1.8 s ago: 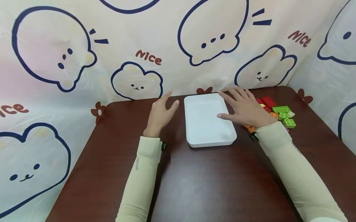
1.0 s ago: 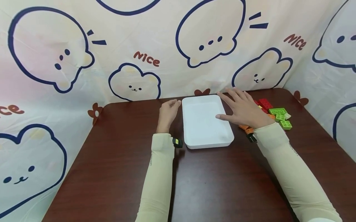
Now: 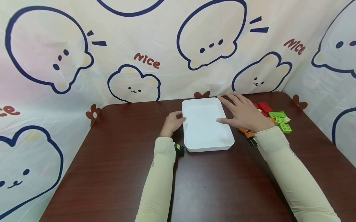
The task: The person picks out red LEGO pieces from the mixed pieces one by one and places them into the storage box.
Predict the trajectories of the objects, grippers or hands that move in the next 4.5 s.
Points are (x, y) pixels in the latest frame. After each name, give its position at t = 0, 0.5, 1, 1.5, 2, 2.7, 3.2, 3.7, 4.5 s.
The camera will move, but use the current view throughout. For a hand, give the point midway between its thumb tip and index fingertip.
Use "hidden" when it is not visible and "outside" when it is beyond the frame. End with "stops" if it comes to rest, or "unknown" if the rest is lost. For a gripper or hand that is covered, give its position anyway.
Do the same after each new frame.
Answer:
small red square brick: hidden hidden hidden (241, 109) (241, 109) (241, 109) (239, 107) (238, 106) (221, 99)

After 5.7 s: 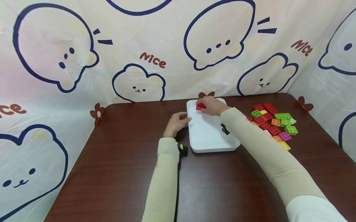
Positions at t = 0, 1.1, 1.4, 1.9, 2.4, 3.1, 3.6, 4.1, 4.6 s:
right hand: (195, 108) (191, 112) (190, 112) (190, 110) (194, 107) (210, 97) (229, 91) (241, 93) (248, 98)

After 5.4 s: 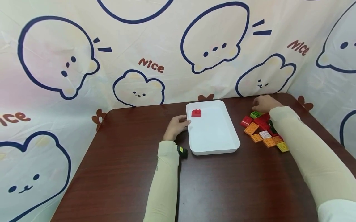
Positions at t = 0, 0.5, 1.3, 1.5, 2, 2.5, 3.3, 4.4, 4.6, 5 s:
small red square brick: (256, 105) (255, 105) (254, 105) (253, 105) (252, 105) (251, 101) (243, 98) (223, 100) (218, 102) (210, 103)
right hand: (250, 107) (249, 108) (247, 109) (247, 110) (247, 110) (245, 106) (236, 102) (216, 104) (211, 106) (205, 107)

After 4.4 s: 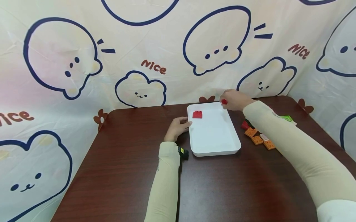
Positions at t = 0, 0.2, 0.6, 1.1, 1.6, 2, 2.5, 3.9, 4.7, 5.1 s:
small red square brick: (224, 102) (219, 103) (212, 105) (208, 108) (208, 111) (207, 112) stops
right hand: (218, 106) (212, 107) (206, 109) (202, 111) (202, 113) (202, 115) (202, 116) (201, 112) (219, 101) (231, 98)

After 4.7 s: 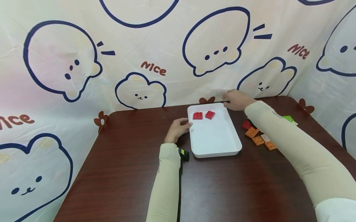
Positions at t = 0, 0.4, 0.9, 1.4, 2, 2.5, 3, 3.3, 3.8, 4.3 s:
long red brick: (270, 111) (270, 111) (270, 111) (270, 111) (270, 111) (269, 108) (268, 107) (267, 106) (261, 104) (254, 102)
right hand: (219, 102) (232, 99) (244, 99) (255, 102) (263, 109) (263, 111) (261, 110) (260, 109) (255, 106) (247, 104)

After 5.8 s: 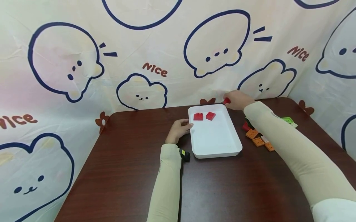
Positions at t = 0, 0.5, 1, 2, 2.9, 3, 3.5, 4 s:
long red brick: (228, 102) (220, 105) (218, 108) (220, 115) (220, 117) stops
right hand: (221, 103) (213, 106) (210, 108) (212, 113) stops

